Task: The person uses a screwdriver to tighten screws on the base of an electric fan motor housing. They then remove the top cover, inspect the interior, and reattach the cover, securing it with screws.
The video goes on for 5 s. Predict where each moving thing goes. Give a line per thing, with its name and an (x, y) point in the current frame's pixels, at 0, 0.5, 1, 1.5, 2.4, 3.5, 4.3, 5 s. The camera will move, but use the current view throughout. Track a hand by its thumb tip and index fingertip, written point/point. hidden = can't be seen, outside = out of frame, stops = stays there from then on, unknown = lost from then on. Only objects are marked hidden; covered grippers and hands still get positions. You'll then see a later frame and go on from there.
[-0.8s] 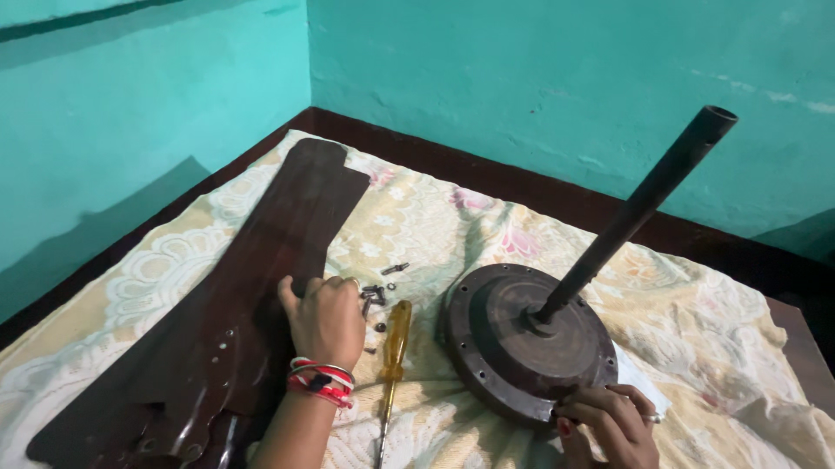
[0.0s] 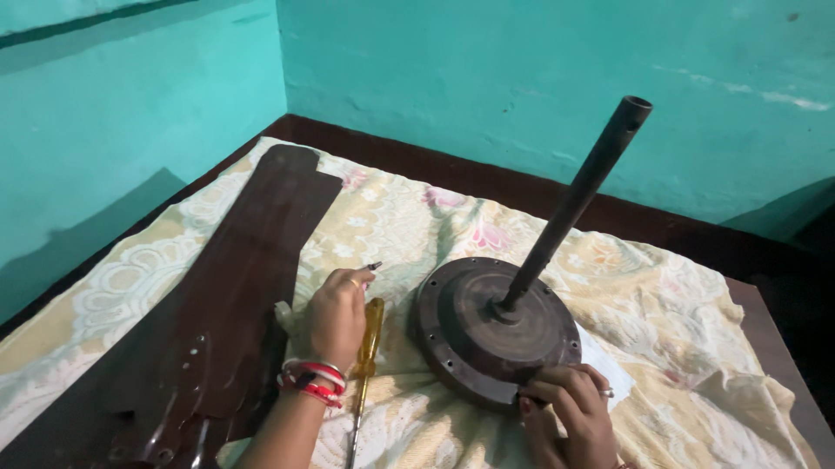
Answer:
yellow-handled screwdriver: (367, 356) (367, 356) (367, 356) (367, 356) (367, 356) (367, 356) (367, 356) (373, 340)
small dark screw: hidden hidden hidden hidden (532, 400) (531, 392) (531, 383) (531, 376)
left hand: (362, 280)/(370, 270) (358, 295)/(362, 289) (368, 288)/(358, 294) (378, 271)/(376, 265) (528, 425)/(536, 411) (532, 415)/(533, 401) (525, 385)/(527, 360) (434, 319)/(429, 321)
right hand: (527, 402)/(527, 390) (539, 400)/(530, 386) (554, 387)/(548, 371) (553, 385)/(549, 371) (558, 391)/(559, 379) (557, 392)/(557, 380) (554, 403)/(563, 368) (540, 395)/(539, 377)

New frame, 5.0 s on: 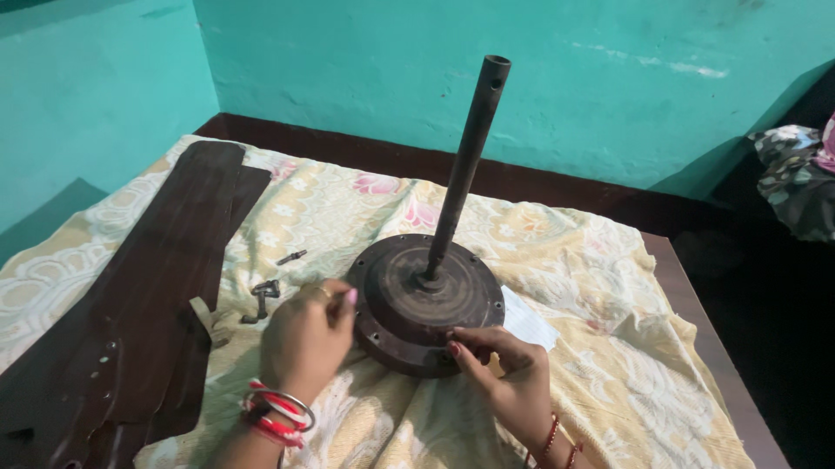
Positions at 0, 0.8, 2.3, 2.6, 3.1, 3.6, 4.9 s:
yellow-handled screwdriver: (303, 323) (309, 305) (495, 240) (493, 246) (496, 251) (497, 246) (497, 239)
left hand: (351, 292)/(349, 295) (315, 320)/(295, 292) (516, 249)/(513, 154) (519, 251)/(514, 158) (523, 254)/(522, 162) (520, 262)/(514, 168) (510, 256)/(510, 153)
right hand: (459, 351)/(457, 335) (453, 362)/(450, 343) (452, 361)/(449, 342) (451, 360)/(451, 343) (450, 363)/(453, 347) (453, 369)/(451, 349) (450, 370)/(453, 349)

